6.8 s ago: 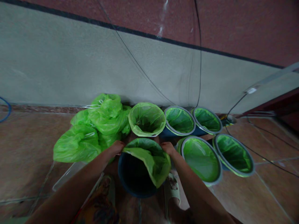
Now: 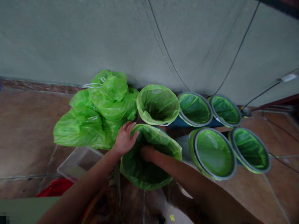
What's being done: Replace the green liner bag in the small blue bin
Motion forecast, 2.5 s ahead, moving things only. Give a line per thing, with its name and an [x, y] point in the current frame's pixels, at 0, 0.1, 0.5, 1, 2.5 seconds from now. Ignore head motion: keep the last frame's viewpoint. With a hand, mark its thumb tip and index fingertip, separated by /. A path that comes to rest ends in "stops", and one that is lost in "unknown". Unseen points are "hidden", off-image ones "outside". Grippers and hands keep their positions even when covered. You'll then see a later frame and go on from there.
left hand: [138, 132]/[137, 124] [140, 127]/[140, 121] [143, 124]/[145, 126] [139, 123]/[139, 128] [141, 134]/[140, 125]
right hand: [140, 153]/[140, 154] [141, 148]/[142, 149] [165, 133]/[163, 132] [164, 129]/[163, 129] [143, 146]/[140, 146]

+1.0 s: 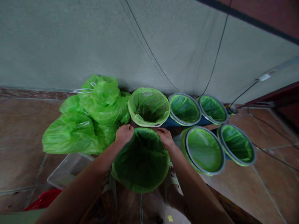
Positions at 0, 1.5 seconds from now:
left hand: [131, 126]/[132, 131] [133, 137]/[133, 128]
right hand: [156, 130]/[155, 131] [137, 148]/[134, 149]

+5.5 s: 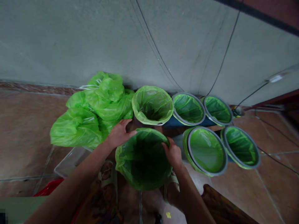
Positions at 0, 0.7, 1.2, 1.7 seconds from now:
green liner bag: [144, 159] [145, 159] [147, 158] [150, 160]
small blue bin: [144, 162] [145, 162] [147, 161] [150, 162]
left hand: [136, 131]/[133, 120] [138, 135]/[139, 133] [126, 130]/[123, 125] [130, 148]/[128, 143]
right hand: [164, 142]/[166, 138] [152, 133]/[149, 130] [162, 136]/[161, 130] [145, 132]/[142, 130]

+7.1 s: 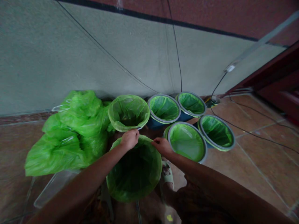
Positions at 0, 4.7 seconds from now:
small blue bin: [135, 170] [140, 175]
left hand: [138, 135]/[138, 137] [126, 201]/[123, 196]
right hand: [152, 142]/[152, 145] [160, 160]/[156, 162]

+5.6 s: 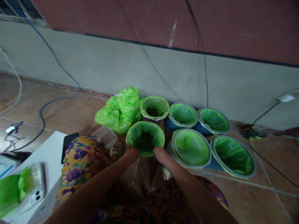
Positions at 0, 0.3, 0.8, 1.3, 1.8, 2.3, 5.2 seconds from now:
left hand: [136, 155]/[138, 158] [136, 154]/[139, 154] [141, 158]/[142, 159] [129, 144]/[132, 146] [134, 157]/[136, 158] [134, 153]/[133, 157] [128, 148]/[133, 148]
right hand: [155, 155]/[152, 156] [157, 154]/[152, 152] [150, 158]/[147, 159] [149, 154]/[145, 149] [146, 158]/[144, 159] [150, 157]/[148, 158] [150, 160]/[144, 152]

